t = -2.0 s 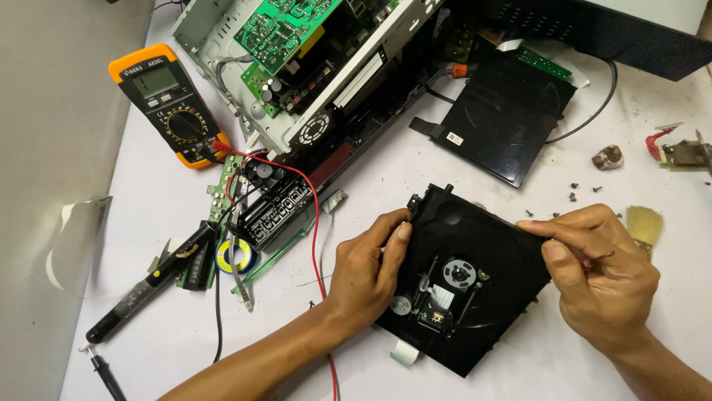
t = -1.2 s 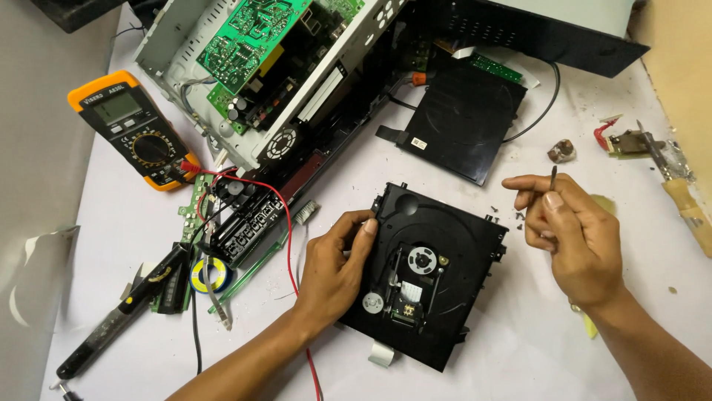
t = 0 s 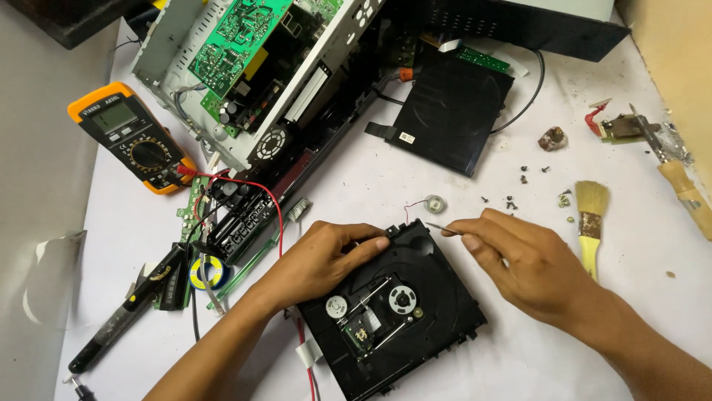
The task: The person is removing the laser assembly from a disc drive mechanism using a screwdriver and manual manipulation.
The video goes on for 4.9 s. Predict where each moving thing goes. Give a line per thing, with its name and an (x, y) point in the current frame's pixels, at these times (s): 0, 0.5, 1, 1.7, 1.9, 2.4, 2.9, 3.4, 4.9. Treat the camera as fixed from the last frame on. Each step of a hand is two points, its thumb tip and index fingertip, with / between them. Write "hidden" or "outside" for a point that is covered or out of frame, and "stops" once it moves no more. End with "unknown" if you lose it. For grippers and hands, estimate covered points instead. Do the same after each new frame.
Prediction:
red-handled screwdriver: (454, 232) (458, 221) (461, 239) (443, 232) (438, 230) (424, 225) (421, 205) (431, 199) (443, 212)
left hand: (385, 243)/(387, 253) (373, 241)/(380, 248) (387, 249)/(387, 254) (389, 253)/(378, 259) (390, 255)/(372, 261) (392, 254)/(373, 265) (393, 256)/(371, 262) (393, 256)/(375, 261) (392, 257)/(377, 261)
right hand: (468, 242)/(447, 230) (468, 228)/(456, 219) (454, 247)/(454, 237) (452, 234)/(449, 247) (462, 234)/(448, 244) (439, 231)/(410, 209) (416, 201)/(406, 201) (426, 179)/(417, 209) (425, 216)/(413, 227)

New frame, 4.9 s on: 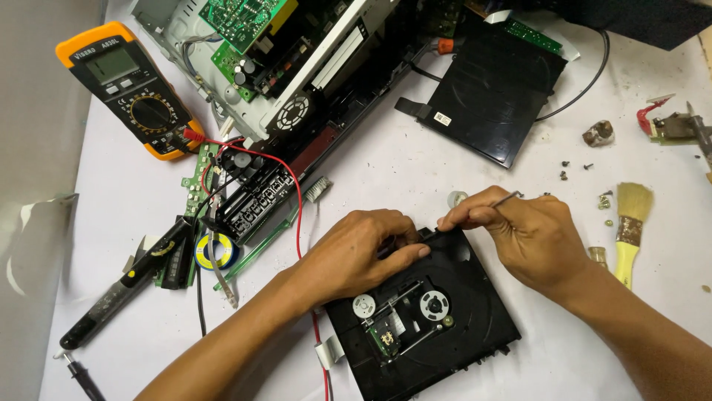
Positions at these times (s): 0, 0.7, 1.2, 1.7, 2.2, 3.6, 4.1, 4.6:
red-handled screwdriver: (489, 207) (472, 195) (506, 219) (484, 235) (464, 218) (539, 225) (538, 231) (514, 214)
left hand: (427, 252)/(407, 254) (430, 262)/(405, 253) (430, 263)/(410, 253) (428, 283)/(407, 252) (428, 285)/(412, 250) (407, 263)/(404, 254) (395, 251)/(405, 249) (374, 232)/(382, 231)
right hand: (469, 210)/(452, 221) (472, 170)/(454, 206) (491, 213)/(470, 227) (473, 228)/(457, 238) (447, 216)/(432, 227) (564, 204)/(520, 222) (562, 208)/(524, 232) (518, 208)/(507, 239)

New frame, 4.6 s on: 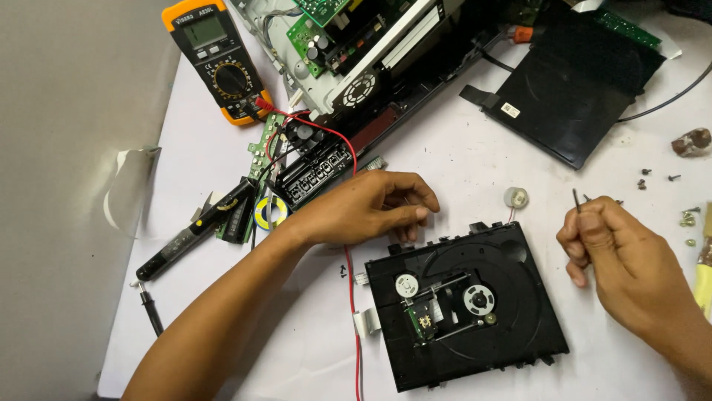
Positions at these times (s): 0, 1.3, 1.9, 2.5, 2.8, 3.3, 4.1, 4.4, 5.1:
black disc drive mechanism: (465, 306) (541, 179) (510, 210) (497, 226) (504, 240) (514, 252) (513, 250) (514, 249) (510, 241)
red-handled screwdriver: (580, 217) (653, 210) (624, 270) (597, 304) (604, 324) hidden hidden hidden hidden
left hand: (428, 214)/(436, 215) (443, 194)/(432, 131) (417, 179)/(432, 149) (434, 202)/(442, 149) stops
right hand: (585, 211)/(567, 243) (617, 199)/(608, 207) (585, 281)/(576, 316) (561, 320)/(556, 348) (573, 355)/(590, 360) (611, 360)/(651, 353) (609, 360)/(642, 356) (614, 359)/(643, 352) (592, 344)/(617, 346)

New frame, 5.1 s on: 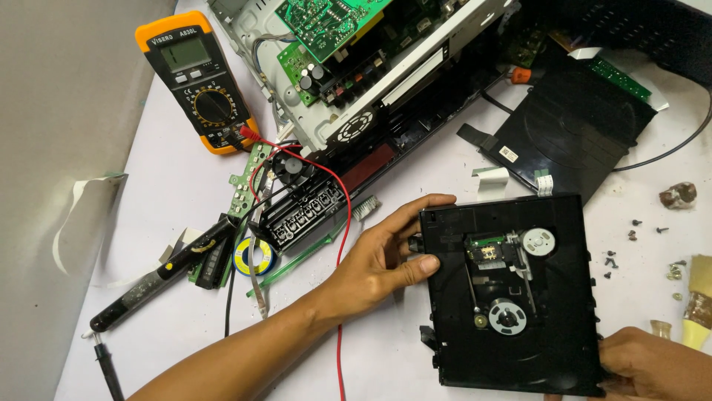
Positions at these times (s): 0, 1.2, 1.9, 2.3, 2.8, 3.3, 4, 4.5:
black disc drive mechanism: (511, 294) (510, 287) (525, 298) (521, 308) (519, 305) (518, 314) stops
red-handled screwdriver: hidden (611, 270) (550, 248) (528, 247) (515, 262) (542, 239) (518, 239) (506, 232)
left hand: (438, 263)/(450, 201) (442, 262)/(450, 198) (456, 270)/(464, 205) (461, 278)/(472, 214) (460, 277)/(472, 213) (462, 281)/(475, 221) (465, 279)/(477, 218) (465, 279)/(476, 224)
right hand: (582, 390)/(605, 392) (631, 244)/(577, 258) (512, 249)/(500, 232) (491, 251)/(493, 232) (479, 262)/(488, 241) (501, 242)/(505, 227) (482, 233)/(488, 232) (475, 233)/(487, 231)

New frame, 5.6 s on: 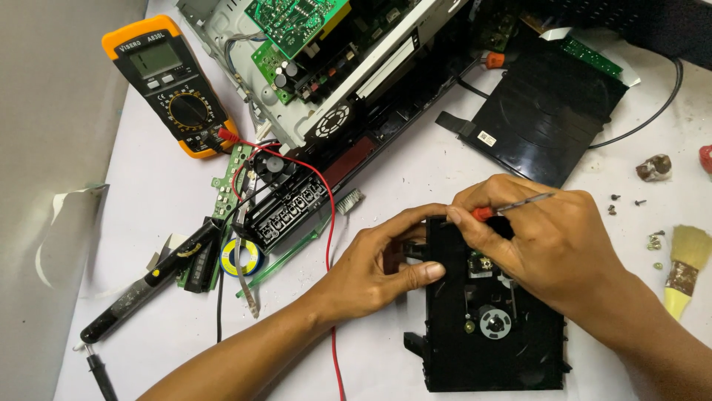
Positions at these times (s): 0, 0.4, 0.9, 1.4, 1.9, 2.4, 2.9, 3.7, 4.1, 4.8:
black disc drive mechanism: (495, 303) (497, 310) (498, 307) (501, 318) (501, 321) (504, 325) (511, 329) (512, 321) stops
red-handled screwdriver: (484, 212) (481, 219) (490, 193) (499, 196) (497, 208) (489, 198) (489, 198) (503, 172) (567, 182) (497, 213)
left hand: (442, 271)/(451, 211) (445, 273)/(454, 215) (442, 271)/(454, 212) (447, 286)/(460, 219) (441, 274)/(457, 223) (443, 277)/(459, 227) (446, 276)/(446, 239) (445, 261)/(434, 243) (446, 264)/(445, 224) (449, 270)/(445, 225)
right hand: (454, 217)/(470, 211) (451, 220)/(469, 222) (462, 207)/(460, 207) (469, 210)/(467, 233) (467, 223)/(472, 231) (463, 209)/(454, 237) (460, 210)/(467, 229) (474, 187)/(472, 198) (533, 198)/(530, 202) (469, 227)/(486, 217)

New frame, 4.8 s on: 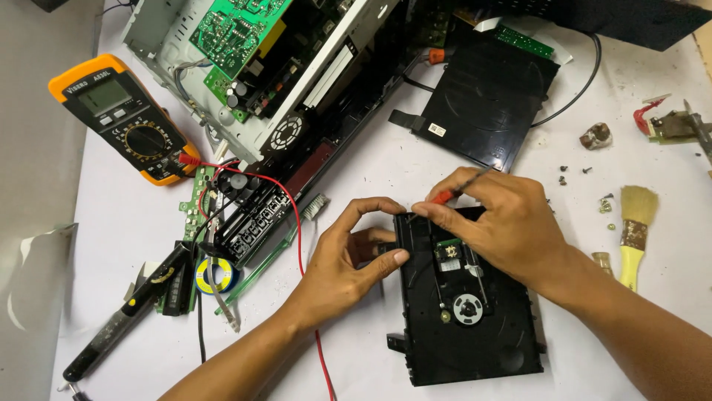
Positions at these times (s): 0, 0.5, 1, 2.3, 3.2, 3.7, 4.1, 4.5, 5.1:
red-handled screwdriver: (444, 196) (457, 210) (450, 213) (425, 220) (428, 204) (428, 208) (428, 210) (427, 210) (429, 204)
left hand: (407, 255)/(400, 214) (406, 252)/(400, 215) (408, 254)/(401, 214) (406, 254)/(403, 216) (417, 348)/(395, 193) (412, 335)/(400, 188) (407, 332)/(403, 193) (409, 331)/(402, 193) (414, 327)/(407, 196)
right hand: (420, 212)/(436, 201) (435, 221)/(425, 219) (461, 225)/(445, 206) (449, 187)/(440, 206) (454, 178)/(444, 194) (434, 187)/(446, 195) (431, 188)/(447, 200) (441, 186)/(447, 201) (456, 182)/(446, 186)

